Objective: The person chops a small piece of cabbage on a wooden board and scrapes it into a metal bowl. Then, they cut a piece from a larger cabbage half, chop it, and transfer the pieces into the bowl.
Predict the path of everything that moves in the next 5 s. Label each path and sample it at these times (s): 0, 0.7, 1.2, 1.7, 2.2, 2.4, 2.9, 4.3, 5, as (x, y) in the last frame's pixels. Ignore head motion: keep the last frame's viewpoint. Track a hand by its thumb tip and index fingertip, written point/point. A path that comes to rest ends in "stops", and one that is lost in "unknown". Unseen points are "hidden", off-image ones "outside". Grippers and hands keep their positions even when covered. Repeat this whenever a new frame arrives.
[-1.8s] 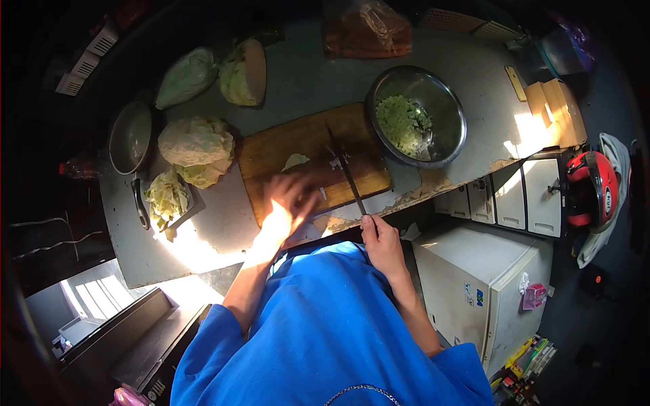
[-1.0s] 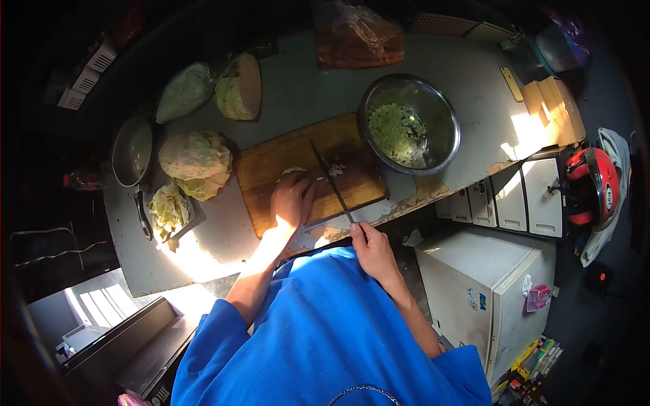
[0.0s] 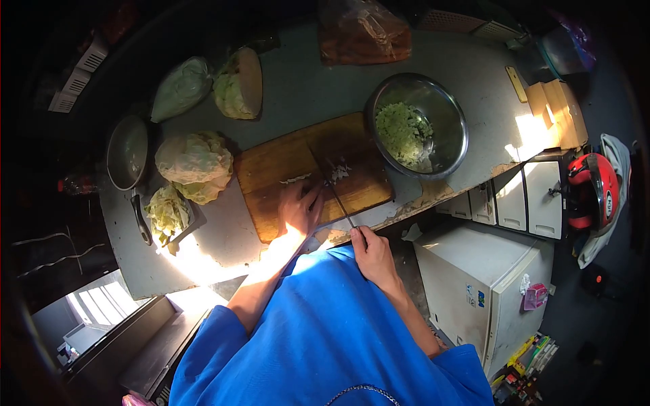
kitchen knife: (338, 200) (341, 201) (332, 197) (337, 205) (357, 190) (349, 201) (365, 194) (350, 188) (351, 189)
left hand: (318, 196)/(321, 182) (328, 209)/(321, 185) (325, 210)/(319, 187) (326, 213)/(318, 189) (328, 213)/(321, 186) (337, 204)/(331, 179) (340, 191)/(342, 177) (333, 187)/(332, 176) (327, 194)/(331, 180)
right hand: (354, 230)/(356, 236) (356, 229)/(358, 236) (348, 223)/(353, 225) (349, 230)/(354, 236) (365, 220)/(366, 228) (362, 226)/(364, 234) (376, 222)/(376, 231) (360, 216)/(362, 224) (362, 220)/(364, 229)

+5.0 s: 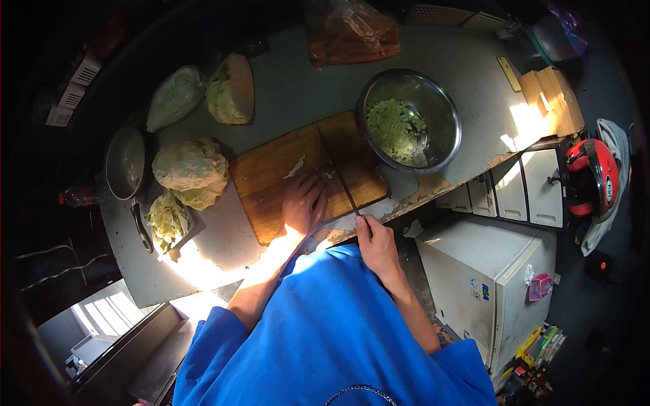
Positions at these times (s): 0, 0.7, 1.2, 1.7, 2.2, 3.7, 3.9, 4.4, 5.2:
kitchen knife: (345, 188) (351, 192) (363, 195) (369, 192) (376, 196) (323, 199) (313, 208) (310, 215) (304, 216)
small flat cabbage leaf piece: (297, 166) (297, 166) (297, 166) (297, 166) (297, 166) (267, 207) (266, 202) (255, 199) (256, 193)
left hand: (323, 193)/(325, 180) (315, 196)/(317, 182) (327, 204)/(319, 181) (335, 171)/(331, 158) (345, 178)/(338, 166) (280, 206)/(275, 197) stops
right hand: (358, 217)/(361, 227) (362, 223)/(365, 231) (374, 224)/(369, 240) (386, 217)/(376, 233) (395, 215)/(387, 232) (344, 223)/(343, 223) (338, 230)/(341, 241) (328, 239)/(333, 245) (320, 245)/(327, 248)

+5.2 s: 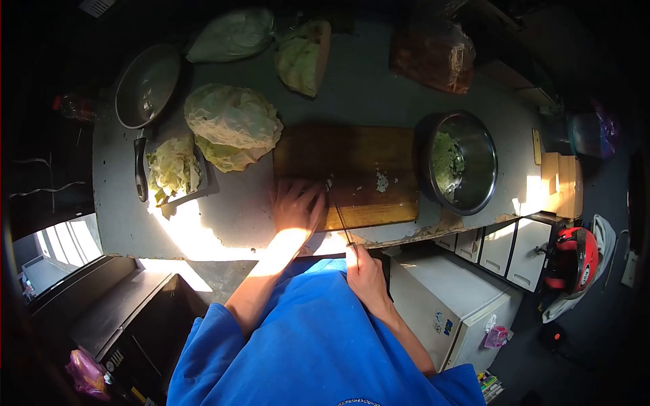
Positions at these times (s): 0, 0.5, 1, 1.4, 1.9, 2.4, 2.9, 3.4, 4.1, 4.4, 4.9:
kitchen knife: (339, 216) (336, 208) (339, 217) (336, 218) (343, 213) (335, 204) (336, 214) (348, 209) (345, 200) (336, 213) (344, 200)
right hand: (349, 250)/(351, 255) (342, 235)/(346, 240) (348, 249)/(349, 255) (345, 251)/(347, 257) (349, 243)/(349, 247) (343, 233)/(346, 237) (338, 247)/(342, 247) (350, 237)/(352, 241) (348, 230)/(351, 237) (341, 248)/(343, 243) (346, 230)/(350, 236)

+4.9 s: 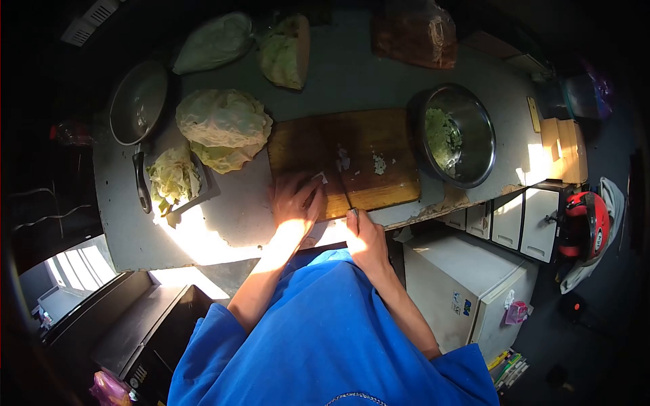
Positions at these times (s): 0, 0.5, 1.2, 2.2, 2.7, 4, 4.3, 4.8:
kitchen knife: (343, 186) (336, 198) (346, 188) (334, 197) (335, 205) (346, 198) (336, 207) (345, 200)
left hand: (320, 188)/(319, 179) (319, 188)/(318, 180) (319, 188)/(318, 178) (320, 184)/(286, 153) (318, 186)/(289, 156) (320, 185)/(297, 160) stops
right hand: (349, 216)/(354, 222) (345, 231)/(347, 229) (350, 215)/(354, 224) (344, 225)/(346, 225) (346, 237)/(346, 237) (349, 235)/(349, 232) (345, 239)/(345, 237) (351, 235)/(350, 233)

